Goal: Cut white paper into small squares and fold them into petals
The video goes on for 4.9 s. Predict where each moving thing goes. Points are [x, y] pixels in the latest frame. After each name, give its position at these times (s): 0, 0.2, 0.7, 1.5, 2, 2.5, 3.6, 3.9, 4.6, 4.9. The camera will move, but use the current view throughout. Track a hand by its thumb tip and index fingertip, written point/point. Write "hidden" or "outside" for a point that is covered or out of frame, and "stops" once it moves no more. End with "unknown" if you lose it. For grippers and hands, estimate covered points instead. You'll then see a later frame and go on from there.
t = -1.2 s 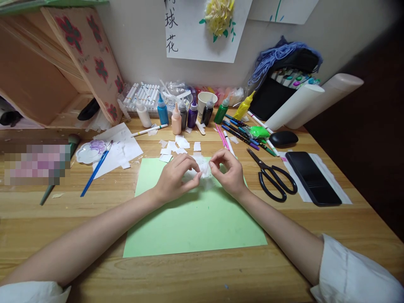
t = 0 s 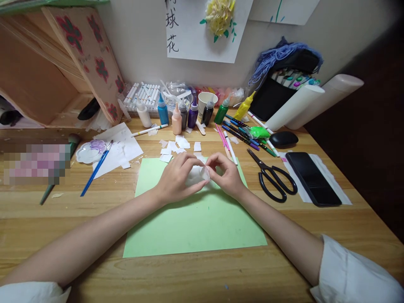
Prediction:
small white tissue paper square: [204, 173] [206, 177] [205, 176] [202, 174] [201, 175] [196, 166] [198, 170] [199, 170] [201, 176] [200, 174]
left hand: [205, 180]/[202, 166] [203, 177]/[200, 171] [201, 174]/[200, 171] [198, 175]/[197, 175] [196, 172]/[196, 174] [180, 155]/[181, 152] [196, 166]/[195, 169] [198, 168]/[198, 170] [198, 172]/[197, 174] [196, 172]/[197, 173]
right hand: [207, 167]/[208, 166] [204, 170]/[206, 170] [205, 171]/[206, 171] [205, 169]/[206, 171] [205, 168]/[206, 169] [207, 161]/[204, 158] [202, 168]/[202, 168] [202, 168]/[201, 167] [203, 171]/[204, 175] [202, 171]/[202, 173]

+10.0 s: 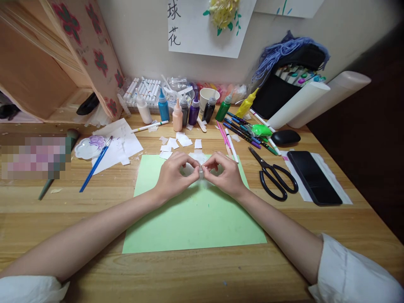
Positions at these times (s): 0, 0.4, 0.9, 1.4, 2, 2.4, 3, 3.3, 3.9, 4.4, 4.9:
right hand: [203, 168]/[206, 171] [203, 168]/[206, 171] [203, 168]/[199, 168] [203, 167]/[198, 168] [203, 168]/[196, 167] [202, 168]/[197, 168] [204, 168]/[204, 173] [203, 169]/[203, 175] [208, 164]/[207, 167] [211, 161]/[209, 160] [206, 164]/[205, 168]

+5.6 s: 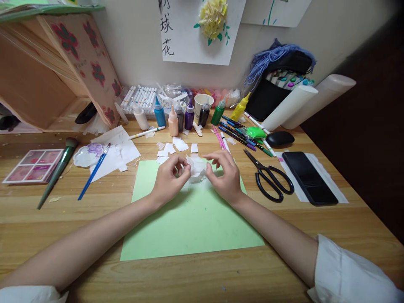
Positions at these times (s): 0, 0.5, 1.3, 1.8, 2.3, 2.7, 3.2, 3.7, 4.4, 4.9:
left hand: [189, 167]/[187, 168] [193, 169]/[193, 170] [195, 170]/[194, 172] [194, 171]/[193, 173] [191, 168]/[188, 172] [193, 171]/[189, 174] stops
right hand: [207, 166]/[202, 159] [200, 170]/[191, 166] [200, 169]/[197, 170] [200, 169]/[198, 171] [199, 169]/[197, 169] [198, 170]/[197, 170] stops

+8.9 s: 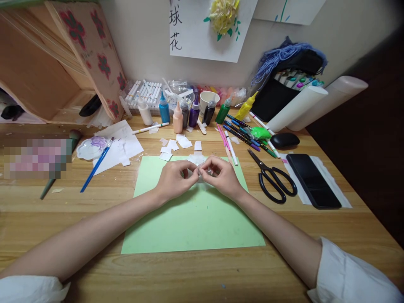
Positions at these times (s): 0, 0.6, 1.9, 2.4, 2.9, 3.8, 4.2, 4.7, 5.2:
left hand: [197, 172]/[199, 176] [194, 168]/[193, 173] [198, 169]/[199, 168] [194, 165]/[192, 169] [200, 167]/[200, 170] [199, 165]/[199, 168] stops
right hand: [200, 170]/[203, 173] [203, 167]/[208, 170] [203, 167]/[203, 168] [203, 166]/[203, 161] [207, 166]/[204, 165] [205, 168]/[198, 164] [205, 169]/[197, 161] stops

